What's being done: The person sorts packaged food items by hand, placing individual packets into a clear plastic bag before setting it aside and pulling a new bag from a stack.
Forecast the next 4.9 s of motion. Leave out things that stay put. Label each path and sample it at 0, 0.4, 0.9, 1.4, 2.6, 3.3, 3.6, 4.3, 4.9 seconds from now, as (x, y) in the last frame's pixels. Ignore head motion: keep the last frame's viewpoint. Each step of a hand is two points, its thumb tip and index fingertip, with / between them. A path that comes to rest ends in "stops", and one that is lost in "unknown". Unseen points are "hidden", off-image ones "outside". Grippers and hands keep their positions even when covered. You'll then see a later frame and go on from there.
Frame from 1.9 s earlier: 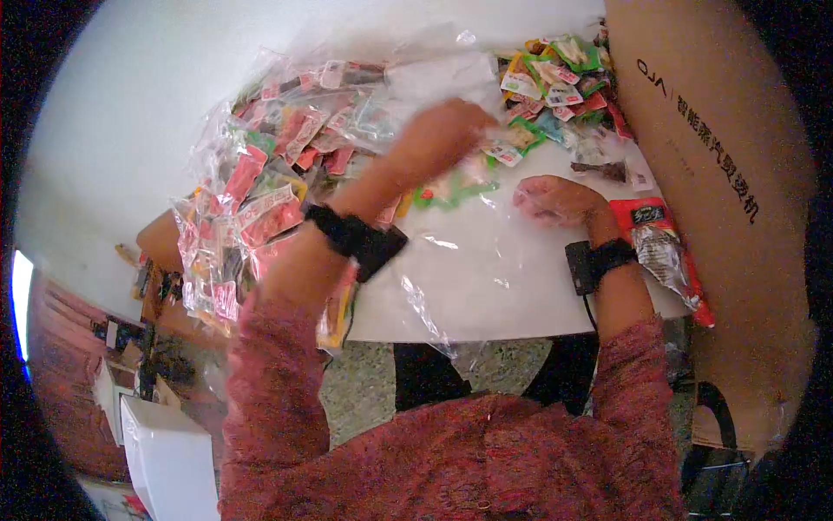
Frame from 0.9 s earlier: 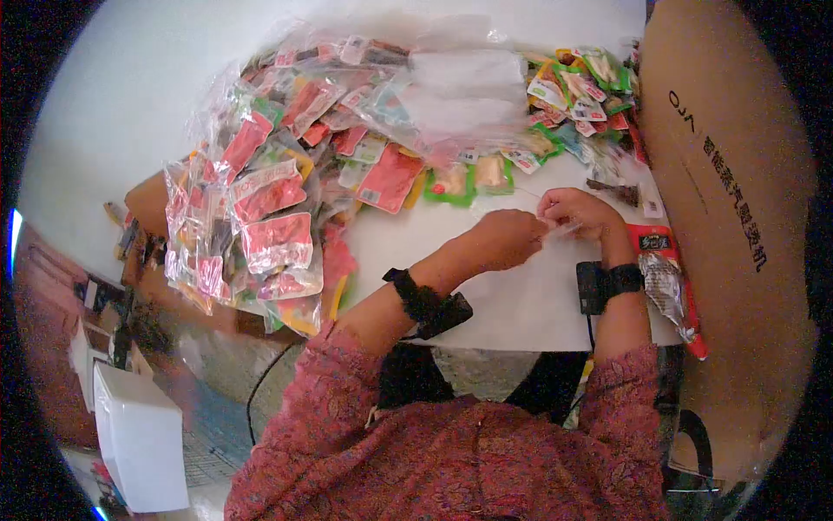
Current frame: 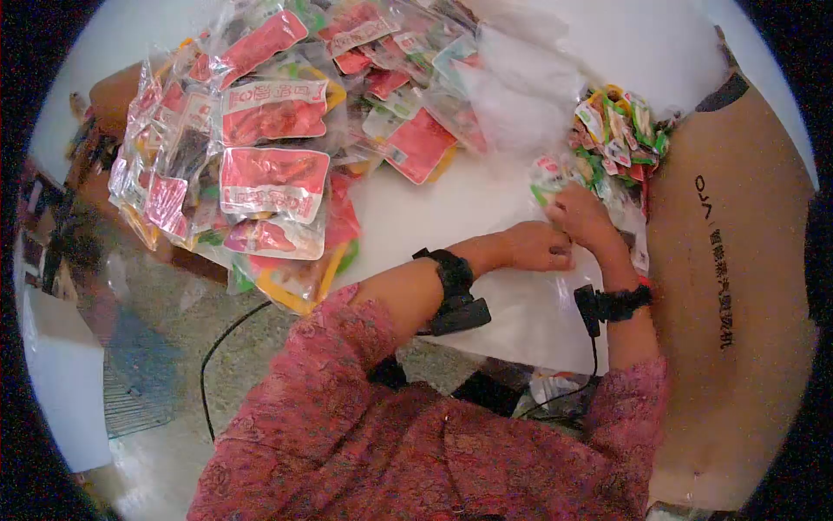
clear plastic bag: (531, 300) (525, 271) (524, 268) (529, 285) (542, 292) stops
green-edged chicken snack packets: (552, 190) (573, 215) (572, 243) (604, 216) (577, 219) stops
left hand: (566, 266)/(563, 257) (538, 210)/(533, 205) (536, 229)/(540, 225) (545, 246)/(551, 241) (575, 190)/(578, 194) (573, 178)/(580, 195) (569, 176)/(578, 194) (573, 177)/(582, 196) (578, 203)/(580, 202)
right hand: (549, 218)/(555, 209) (572, 222)/(578, 207) (571, 226)/(581, 202) (633, 201)/(620, 186) (592, 200)/(585, 196) (598, 198)/(589, 195) (604, 198)/(593, 195) (600, 197)/(593, 196) (595, 199)/(588, 193)

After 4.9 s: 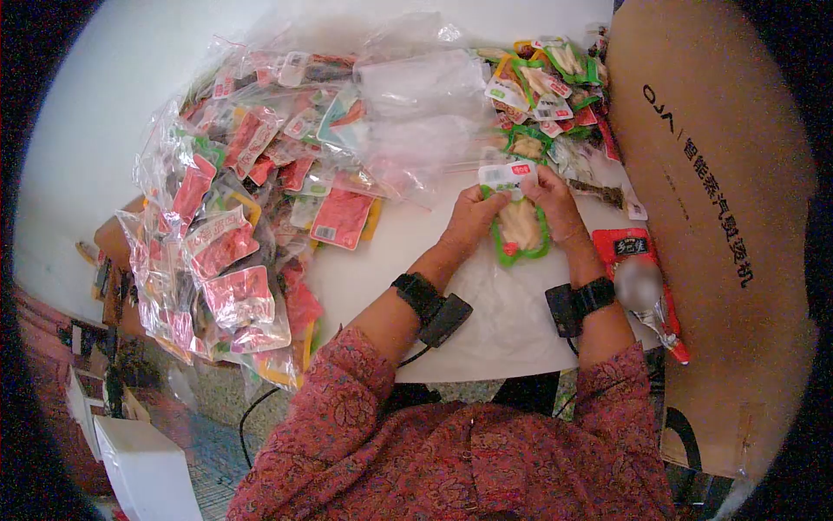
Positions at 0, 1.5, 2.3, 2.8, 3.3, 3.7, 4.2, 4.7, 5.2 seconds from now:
green-edged chicken snack packets: (515, 214) (514, 200) (544, 203) (521, 212) stops
left hand: (508, 195)/(514, 192) (518, 202)/(524, 193) (532, 220)/(539, 227) (509, 188)/(521, 189) (511, 195)/(520, 195) stops
right hand: (527, 181)/(520, 176) (551, 164)/(529, 160) (563, 167)/(556, 158) (539, 171)/(534, 170) (547, 170)/(534, 166) stops

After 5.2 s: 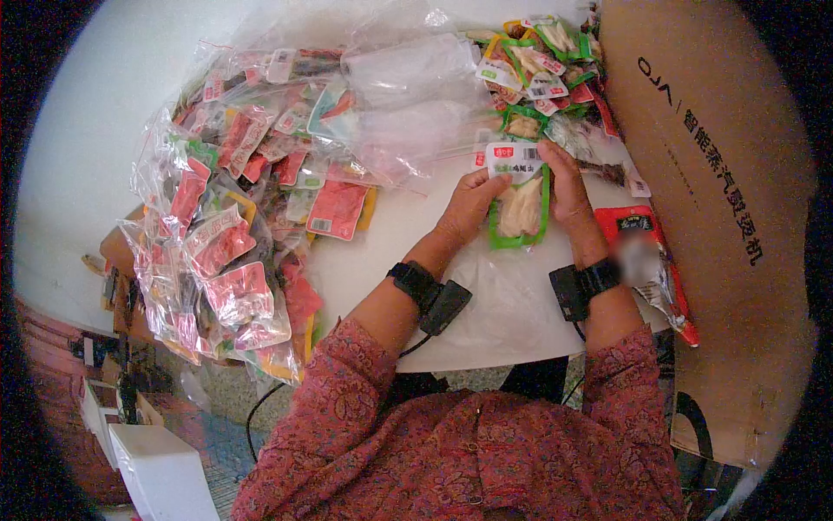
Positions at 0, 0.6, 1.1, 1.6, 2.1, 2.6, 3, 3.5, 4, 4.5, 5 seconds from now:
clear plastic bag: (504, 287) (515, 265) (498, 266) (492, 263) (494, 270) (493, 277) stops
green-edged chicken snack packets: (518, 195) (550, 142) (501, 230) (488, 256) (490, 258) (490, 262) (491, 270) (492, 274) stops
dark drumstick packet with white label: (612, 173) (612, 173) (612, 173) (612, 173) (612, 173) (580, 145) (468, 168) (503, 183) (506, 184) (504, 189) (515, 190)
left hand: (507, 179)/(517, 177) (513, 190)/(518, 184) (511, 179)/(508, 173) (507, 189)/(504, 185) (505, 191)/(504, 190) (493, 188)/(505, 185) (467, 153)/(497, 156) (513, 193)/(520, 185) (515, 194)/(524, 187) (494, 173)/(519, 184) (505, 182)/(529, 180)
right hand: (542, 148)/(530, 143) (589, 133)/(587, 127) (521, 178)/(510, 174) (536, 161)/(532, 164) (588, 160)/(589, 140) (580, 158)/(573, 140) (495, 187)/(481, 178) (533, 144)/(527, 152) (543, 139)/(531, 151) stops

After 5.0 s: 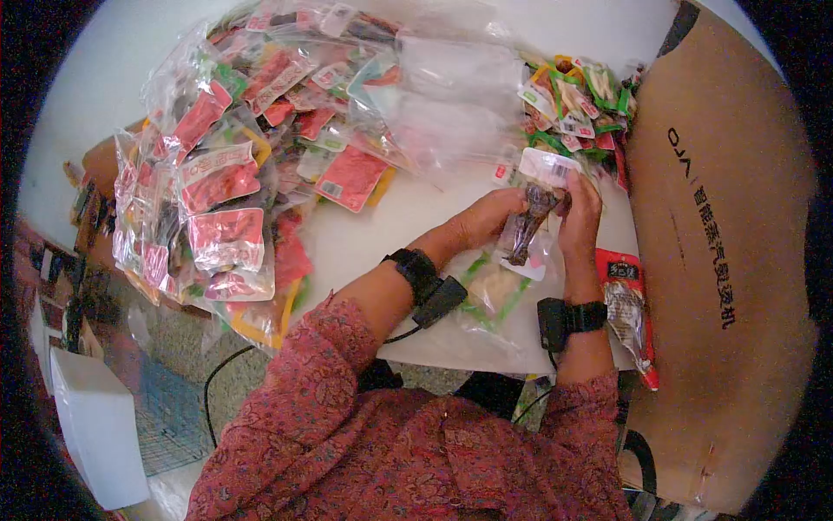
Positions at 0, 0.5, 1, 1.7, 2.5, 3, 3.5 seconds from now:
clear plastic bag: (495, 289) (497, 287) (496, 291) (496, 293) (550, 297) stops
green-edged chicken snack packets: (493, 285) (498, 282) (500, 285) (500, 285) (562, 289) stops
dark drumstick packet with white label: (538, 210) (584, 202) (590, 202) (608, 202) stops
left hand: (529, 200)/(547, 204) (542, 226)/(542, 234) (539, 232)/(538, 242) (539, 235)/(544, 233) (571, 283)/(585, 254) (521, 299)/(545, 262) (503, 292)/(530, 253)
right hand: (573, 173)/(559, 177) (619, 180)/(606, 178) (626, 194)/(637, 181) (554, 192)/(560, 167) (554, 193)/(556, 184) stops

